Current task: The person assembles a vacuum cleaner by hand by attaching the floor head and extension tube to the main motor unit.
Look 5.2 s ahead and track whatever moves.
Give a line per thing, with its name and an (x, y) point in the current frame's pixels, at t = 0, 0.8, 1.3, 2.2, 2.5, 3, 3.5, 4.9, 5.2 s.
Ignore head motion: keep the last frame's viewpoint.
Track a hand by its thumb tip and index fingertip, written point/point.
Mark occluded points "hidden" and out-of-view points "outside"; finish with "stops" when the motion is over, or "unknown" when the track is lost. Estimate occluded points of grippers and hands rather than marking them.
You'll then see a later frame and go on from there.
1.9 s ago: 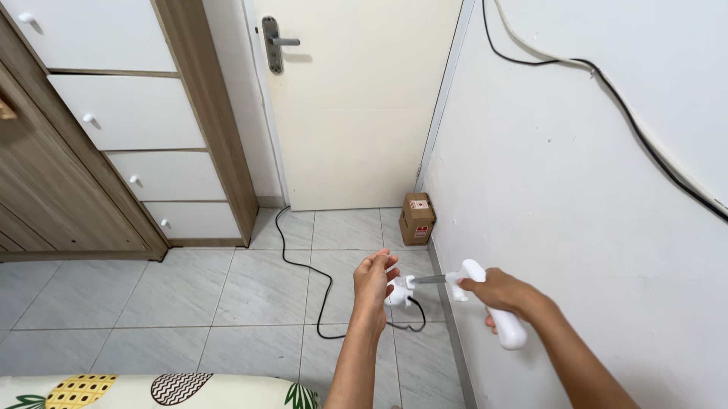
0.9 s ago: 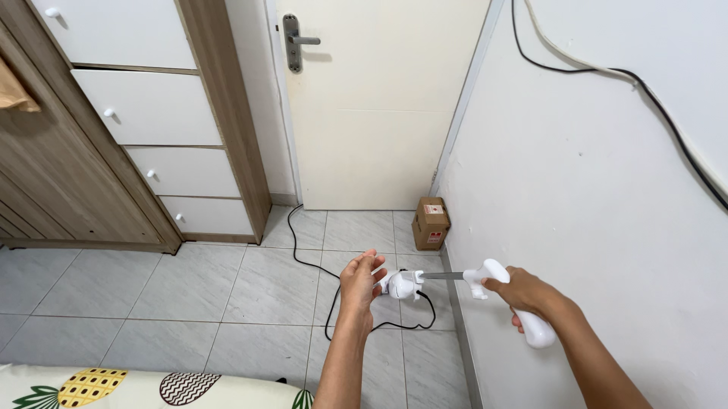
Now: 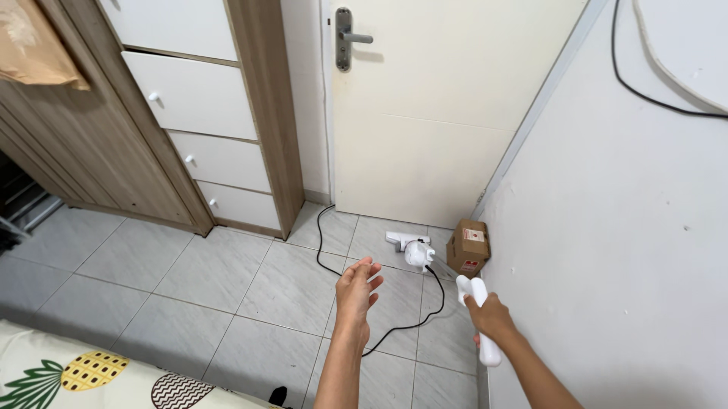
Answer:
white corded stick vacuum cleaner: (420, 254) (414, 258) (401, 315) (395, 375) (400, 330) (403, 273) (403, 251) (377, 385) outside
left hand: (365, 266)/(372, 261) (374, 277)/(379, 272) (363, 321)/(370, 313) (343, 340)/(352, 334) (341, 320)/(350, 309) (343, 283)/(351, 279) (343, 289)/(350, 282) (321, 394)/(335, 372) (325, 407)/(341, 383)
right hand: (466, 296)/(482, 306) (454, 319)/(472, 327) (446, 360)/(466, 369) (474, 406)/outside (465, 368)/(480, 376) (454, 320)/(471, 326) (448, 305)/(465, 314) outside outside

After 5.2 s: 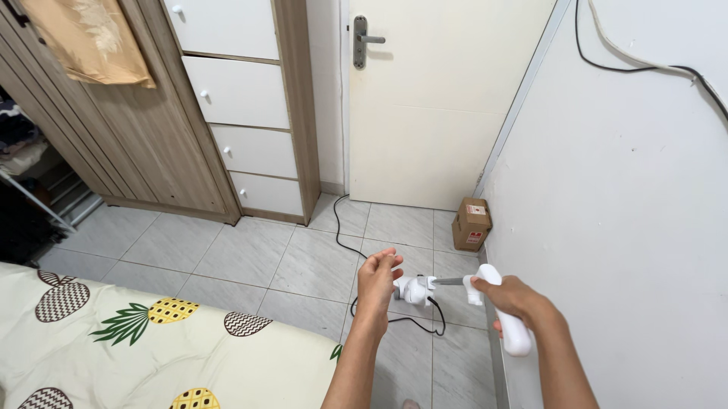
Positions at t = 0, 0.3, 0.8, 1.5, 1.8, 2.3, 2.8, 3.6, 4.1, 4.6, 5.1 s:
white corded stick vacuum cleaner: (416, 290) (418, 293) (415, 247) (409, 208) (407, 203) (403, 206) (405, 239) (404, 302) (406, 297) (400, 255) (393, 222)
left hand: (389, 257)/(395, 252) (391, 251)/(397, 245) (388, 235)/(394, 232) (382, 213)/(385, 213) (380, 213)/(382, 213) (378, 218)/(380, 218) (368, 238)/(373, 236) (374, 266)/(383, 262) (376, 265)/(384, 260) (364, 246)/(371, 244) (364, 225)/(370, 224)
right hand: (472, 281)/(495, 295) (483, 270)/(504, 291) (466, 260)/(479, 273) (452, 240)/(463, 248) (446, 240)/(459, 248) (442, 243)/(455, 251) (446, 275)/(458, 283) (472, 313)/(485, 319) (484, 301)/(496, 308) (456, 271)/(467, 275) (432, 250)/(443, 257)

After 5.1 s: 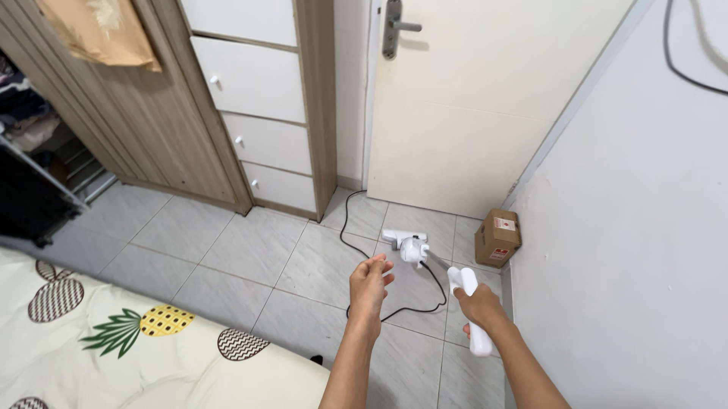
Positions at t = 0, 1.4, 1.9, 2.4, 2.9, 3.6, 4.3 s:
white corded stick vacuum cleaner: (414, 250) (417, 282) (410, 341) (413, 387) (409, 317) (413, 243) (415, 229)
left hand: (378, 262)/(386, 258) (380, 280)/(387, 272) (369, 321)/(378, 309) (371, 346)/(380, 329) (368, 320)/(379, 312) (371, 266)/(377, 263) (377, 267)/(380, 263)
right hand: (457, 290)/(469, 296) (466, 318)/(478, 325) (474, 364)/(491, 371) (497, 393)/(521, 405) (475, 357)/(490, 361) (460, 281)/(472, 285) (464, 273)/(473, 276)

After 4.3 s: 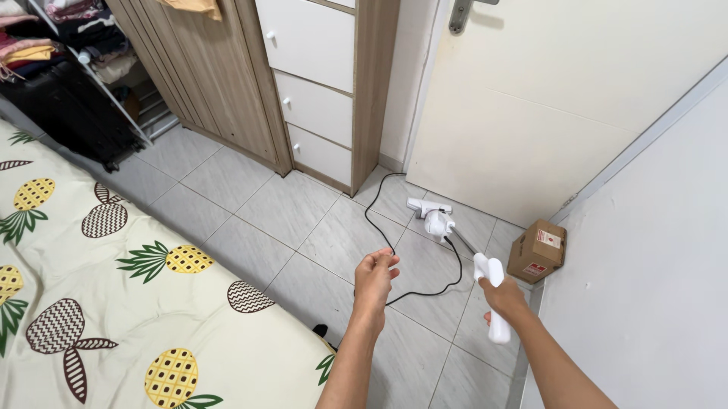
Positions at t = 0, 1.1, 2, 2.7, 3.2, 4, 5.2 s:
white corded stick vacuum cleaner: (439, 224) (411, 332) (408, 351) (425, 266) (436, 245) (423, 297) outside
left hand: (386, 255)/(391, 252) (362, 320)/(376, 312) (363, 310)/(376, 301) (367, 276)/(378, 271) (374, 283)/(382, 280) (350, 315)/(363, 307) (321, 381)/(340, 369)
right hand: (481, 280)/(491, 285) (496, 405)/(518, 408) (505, 386)/outside (474, 315)/(493, 327) (483, 319)/(499, 333) (498, 389)/(517, 403) outside

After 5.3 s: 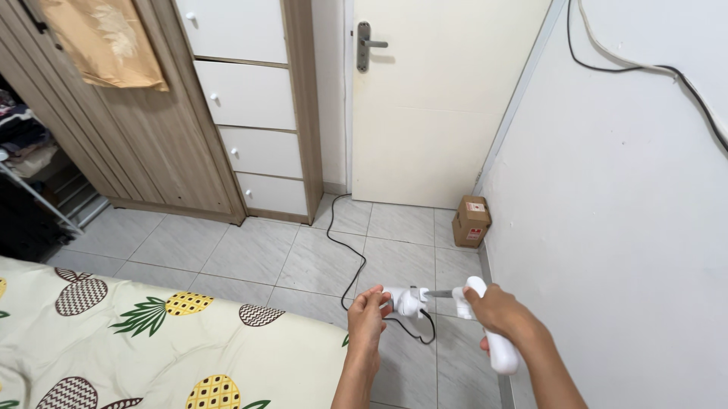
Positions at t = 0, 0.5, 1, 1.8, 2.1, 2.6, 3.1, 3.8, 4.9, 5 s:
white corded stick vacuum cleaner: (409, 301) (416, 268) (417, 239) (420, 239) (424, 258) (425, 306) (420, 321) (424, 275) (427, 240) (429, 245)
left hand: (377, 294)/(384, 290) (384, 272)/(390, 269) (385, 256)/(388, 254) (394, 253)/(397, 250) (395, 258)/(400, 258) (389, 277)/(396, 274) (388, 282)/(397, 278) (383, 270)/(391, 267) (397, 230)/(402, 229) (399, 232)/(404, 229)
right hand: (470, 290)/(486, 299) (467, 279)/(483, 290) (462, 265)/(478, 272) (481, 265)/(497, 277) (496, 273)/(515, 282) (516, 290)/(540, 305) (499, 289)/(515, 305) (486, 276)/(502, 288) (488, 267)/(503, 278) (494, 267)/(509, 278)

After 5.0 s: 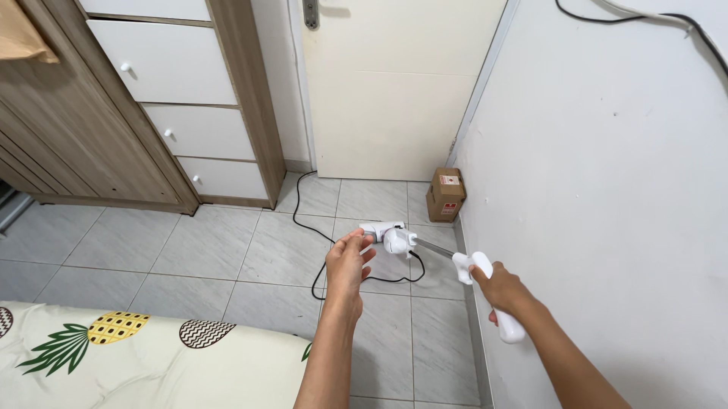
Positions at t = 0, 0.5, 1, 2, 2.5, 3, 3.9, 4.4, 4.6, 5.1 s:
white corded stick vacuum cleaner: (399, 241) (411, 304) (416, 367) (414, 260) (404, 219) (397, 206) (321, 187) (294, 194) (300, 211) (311, 214)
left hand: (357, 239)/(364, 232) (353, 275)/(363, 265) (369, 289)/(378, 276) (378, 262)/(385, 257) (373, 245)/(378, 242) (389, 231)/(391, 228) (385, 126)/(357, 144) (337, 127)/(303, 145) (336, 136)/(303, 158) (331, 146)/(299, 172)
right hand: (473, 267)/(490, 276) (516, 304)/(540, 318) (525, 327)/(550, 357) (483, 311)/(495, 306) (465, 279)/(465, 269) (453, 211)/(452, 210) (391, 154)/(395, 160) (344, 151)/(353, 152) (348, 157)/(354, 157) (338, 157)/(350, 162)

